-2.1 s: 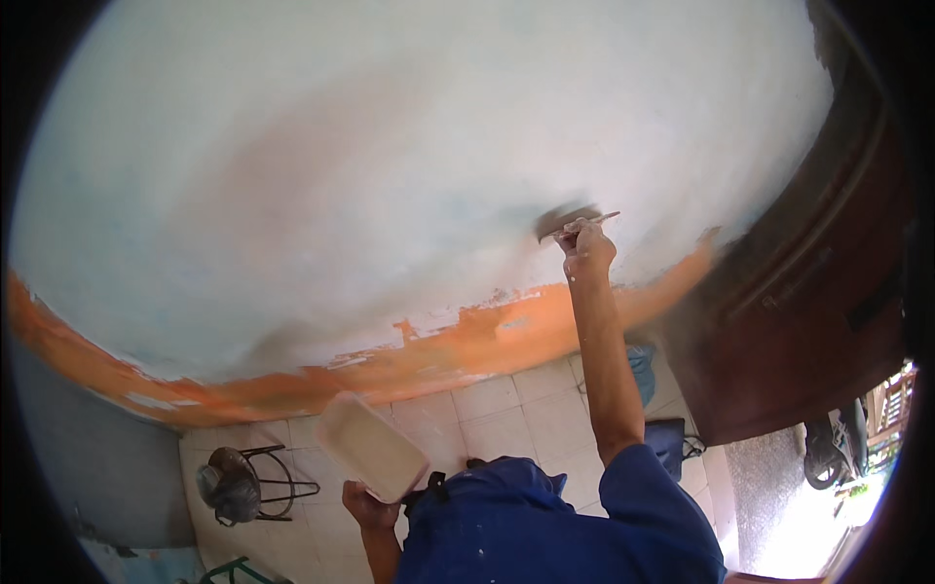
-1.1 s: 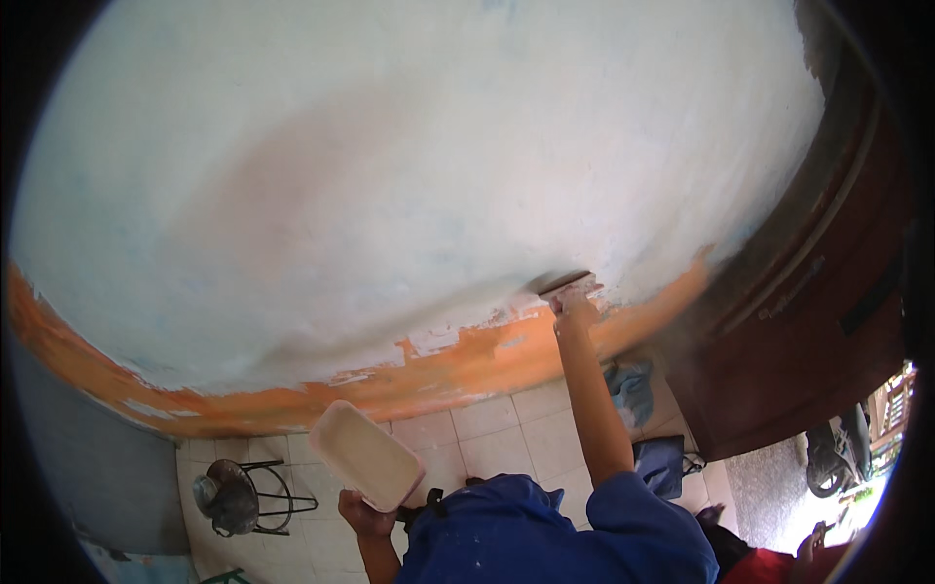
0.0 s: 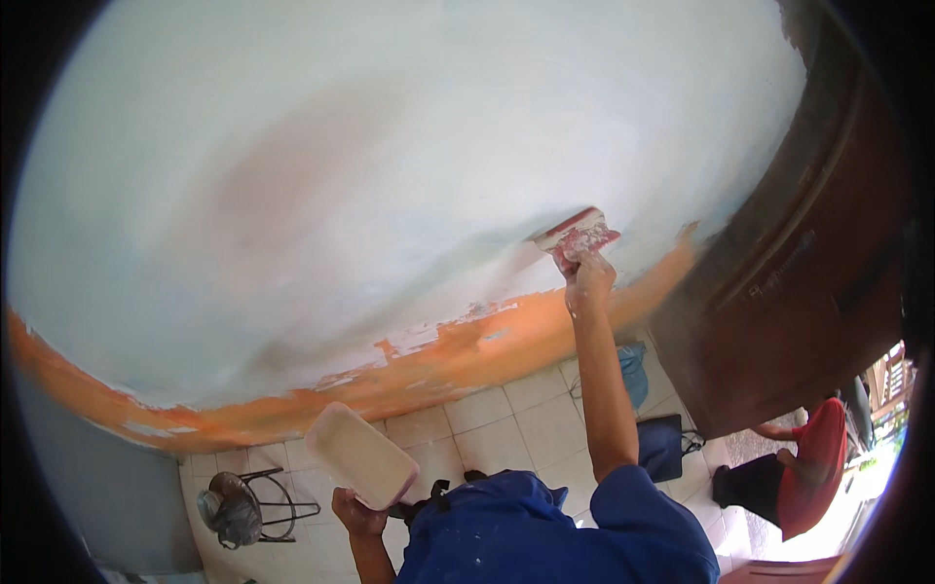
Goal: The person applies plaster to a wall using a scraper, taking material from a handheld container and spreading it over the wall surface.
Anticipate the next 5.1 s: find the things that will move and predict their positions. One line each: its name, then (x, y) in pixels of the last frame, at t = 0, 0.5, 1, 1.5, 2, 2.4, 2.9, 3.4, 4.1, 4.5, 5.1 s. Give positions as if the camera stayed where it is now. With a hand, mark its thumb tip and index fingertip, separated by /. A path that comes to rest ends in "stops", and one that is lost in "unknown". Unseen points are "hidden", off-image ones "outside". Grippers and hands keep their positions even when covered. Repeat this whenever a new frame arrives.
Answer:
red plaster scraper: (577, 239) (593, 266) (594, 275) (606, 224) (575, 201) (547, 289) (578, 257) (527, 239) (505, 252) (476, 351) (459, 332)
pink rectangular plaster container: (362, 457) (359, 468) (350, 445) (347, 455) (349, 465) (358, 462) (352, 471) (350, 467) (345, 472) (349, 474) (337, 480)
left hand: (347, 489)/(360, 461) (347, 499)/(355, 472) (337, 483)/(348, 450) (336, 491)/(343, 461) (338, 502)/(344, 491) (348, 501)/(355, 470) (342, 507)/(347, 476) (343, 503)/(347, 474) (339, 508)/(343, 479) (339, 507)/(345, 479) (327, 515)/(333, 487)
right hand: (573, 252)/(578, 256) (589, 264)/(590, 263) (592, 276)/(593, 276) (603, 239)/(606, 233) (568, 219)/(574, 221) (546, 292)/(549, 290) (574, 277)/(578, 266) (523, 244)/(528, 241) (490, 254)/(494, 260) (469, 354)/(472, 351) (456, 358)/(462, 353)

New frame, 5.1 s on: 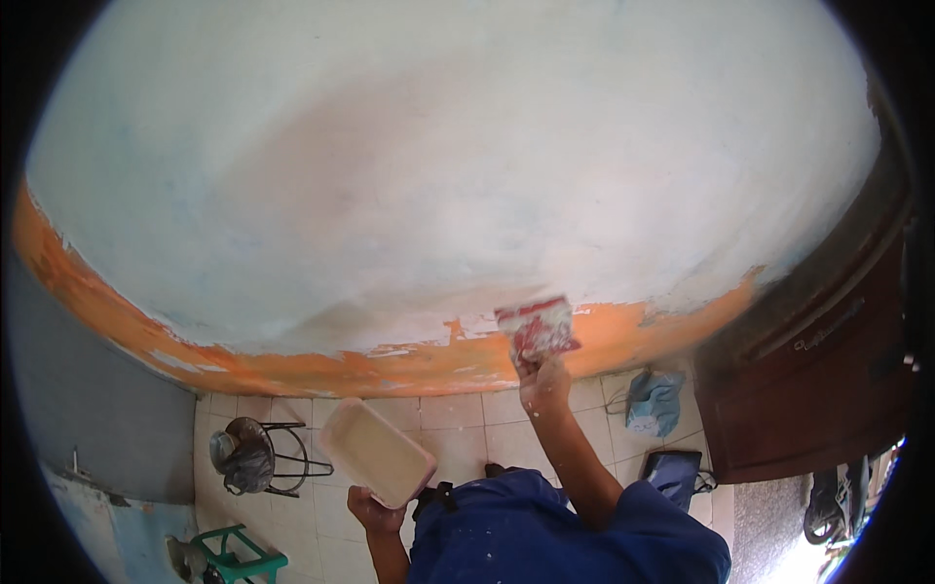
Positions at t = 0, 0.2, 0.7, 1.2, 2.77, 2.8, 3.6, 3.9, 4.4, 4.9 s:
red plaster scraper: (536, 327) (514, 353) (484, 345) (500, 46) (308, 198) (301, 200) outside outside hidden (339, 221)
pink rectangular plaster container: (378, 453) (379, 445) (364, 437) (352, 411) (313, 407) (313, 407) (305, 411) (301, 417) (301, 413) (313, 422)
left hand: (360, 486)/(373, 459) (361, 479)/(376, 447) (352, 479)/(366, 451) (331, 443)/(353, 415) (300, 437)/(321, 414) (304, 441)/(323, 416) (285, 433)/(306, 412) (282, 440)/(302, 419) (284, 436)/(301, 420) (291, 446)/(313, 424)
right hand: (529, 352)/(535, 348) (508, 371)/(511, 366) (496, 372)/(496, 359) (507, 99)/(518, 60) (350, 233)/(314, 210) (345, 233)/(308, 213) outside outside unknown

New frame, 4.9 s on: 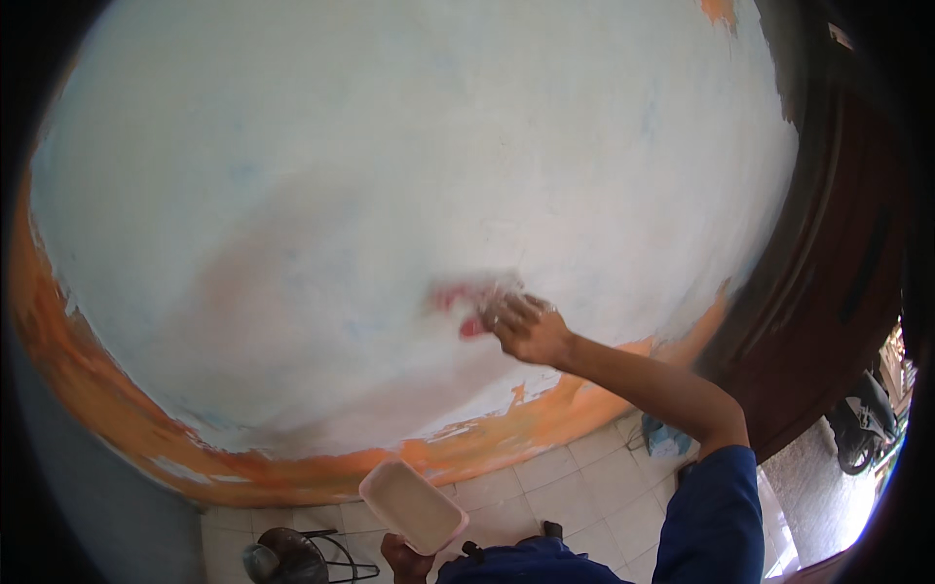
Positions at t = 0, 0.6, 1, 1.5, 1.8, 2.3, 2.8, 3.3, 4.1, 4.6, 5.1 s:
red plaster scraper: (472, 299) (528, 11) (473, 315) (541, 25) (487, 380) (567, 55) (459, 250) (461, 189) (440, 179) (528, 20) (474, 351)
pink rectangular plaster container: (413, 507) (409, 509) (412, 503) (409, 509) (409, 511) (422, 507) (409, 511) (411, 516) (393, 518) stops
left hand: (397, 536)/(412, 509) (391, 537)/(406, 510) (399, 537)/(409, 510) (394, 541)/(403, 515) (390, 539)/(402, 510) (413, 540)/(416, 515) (405, 545)/(410, 517) (390, 549)/(405, 519) (377, 549)/(381, 531) (377, 548)/(383, 524) (396, 551)/(393, 538)
right hand: (507, 328)/(490, 315) (572, 26)/(570, 15) (514, 327)/(508, 328) (580, 60)/(578, 53) (510, 397)/(503, 390) (618, 90)/(606, 85) (501, 267)/(488, 261) (483, 245)/(473, 229) (464, 240)/(451, 218) (580, 13)/(575, 4) (519, 354)/(505, 345)

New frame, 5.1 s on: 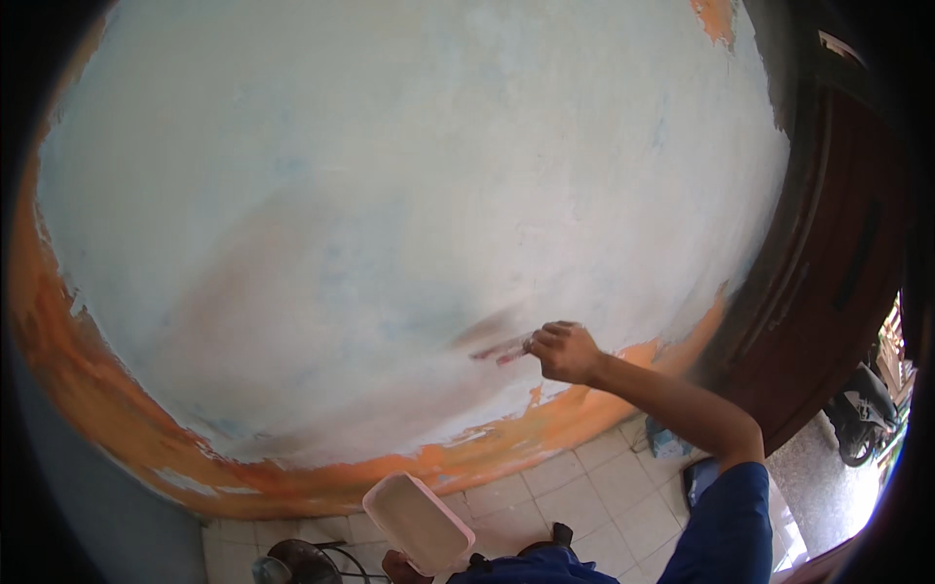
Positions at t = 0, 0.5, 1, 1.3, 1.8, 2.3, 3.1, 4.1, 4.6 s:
red plaster scraper: (503, 350) (576, 30) (542, 399) (567, 445) (618, 435) (621, 446) (608, 428) (524, 202) (548, 146)
pink rectangular plaster container: (419, 524) (421, 527) (441, 509) (507, 484) (595, 462) (615, 453) (568, 462) (535, 425) (504, 452)
left hand: (421, 555)/(416, 543) (405, 554)/(413, 537) (423, 541)/(439, 517) (494, 518)/(496, 485) (597, 497)/(579, 464) (619, 488)/(592, 459) (573, 500)/(552, 464) (516, 458)/(526, 434) (492, 486)/(498, 459)
right hand: (544, 352)/(531, 344) (626, 58)/(615, 50) (559, 423)/(561, 418) (587, 457)/(583, 447) (634, 452)/(631, 433) (637, 458)/(632, 439) (628, 436)/(621, 426) (543, 248)/(532, 218) (577, 146)/(576, 134)

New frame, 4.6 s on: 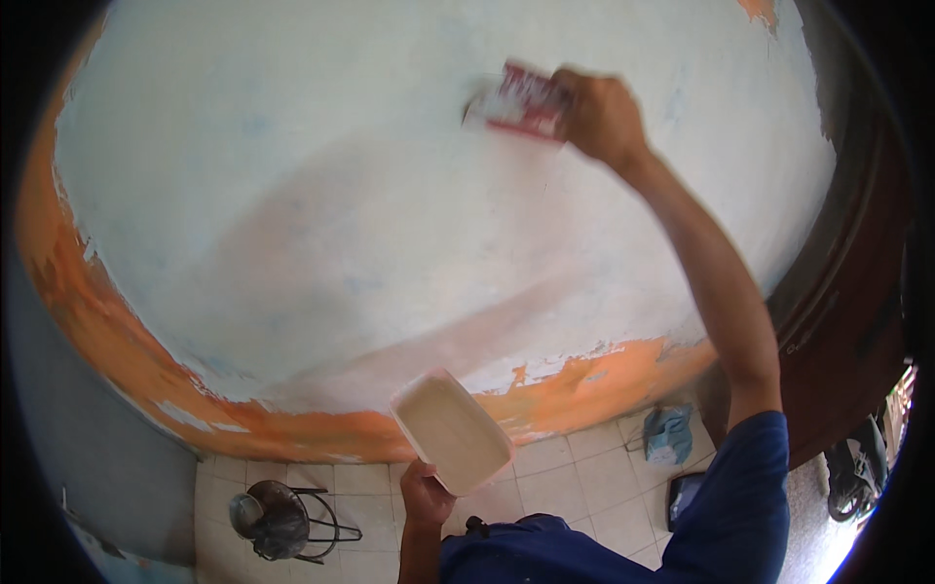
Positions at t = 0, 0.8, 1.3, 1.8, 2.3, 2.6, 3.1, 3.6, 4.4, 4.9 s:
red plaster scraper: (523, 104) (477, 260) (521, 30) (474, 244) (589, 14) (506, 194) (502, 150) (537, 54) (547, 45) (516, 184)
pink rectangular plaster container: (451, 432) (442, 444) (444, 448) (435, 456) (434, 457) (442, 461) (431, 464) (437, 459) stops
left hand: (430, 465)/(446, 438) (421, 476)/(440, 453) (418, 479)/(438, 454) (412, 486)/(431, 461) (413, 490)/(430, 466) (417, 492)/(438, 465) (409, 494)/(426, 466) (419, 492)/(434, 468) (416, 494)/(432, 469) (421, 492)/(439, 465)
right hand: (559, 105)/(558, 91) (523, 279)/(506, 267) (579, 69)/(565, 40) (514, 261)/(508, 249) (590, 3)/outside (534, 248)/(522, 230) (543, 142)/(542, 132) (575, 50)/(586, 43) (595, 48)/(598, 36) (550, 179)/(538, 160)

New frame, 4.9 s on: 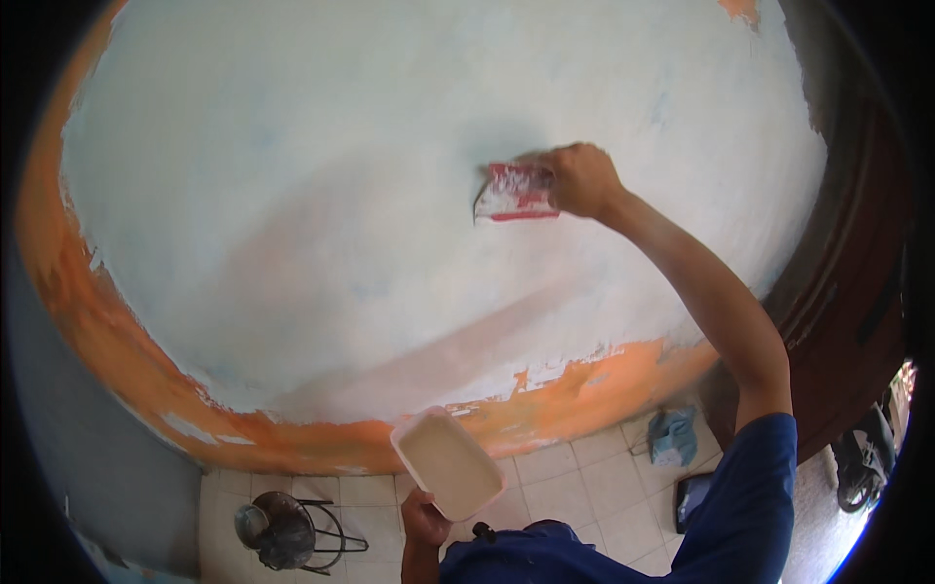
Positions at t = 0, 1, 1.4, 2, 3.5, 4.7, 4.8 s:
red plaster scraper: (516, 193) (530, 169) (499, 286) (487, 281) (527, 311) (484, 125) (457, 249)
pink rectangular plaster container: (447, 464) (452, 464) (452, 462) (450, 465) (447, 467) (440, 482) (442, 483)
left hand: (429, 494)/(446, 468) (434, 492)/(451, 468) (427, 490)/(444, 467) (431, 493)/(448, 471) (424, 495)/(445, 471) (421, 507)/(437, 485) (422, 508)/(439, 486)
right hand: (548, 187)/(537, 169) (539, 220)/(523, 190) (528, 316)/(510, 294) (518, 321)/(495, 298) (556, 350)/(538, 326) (508, 194)/(488, 157) (487, 297)/(468, 272)

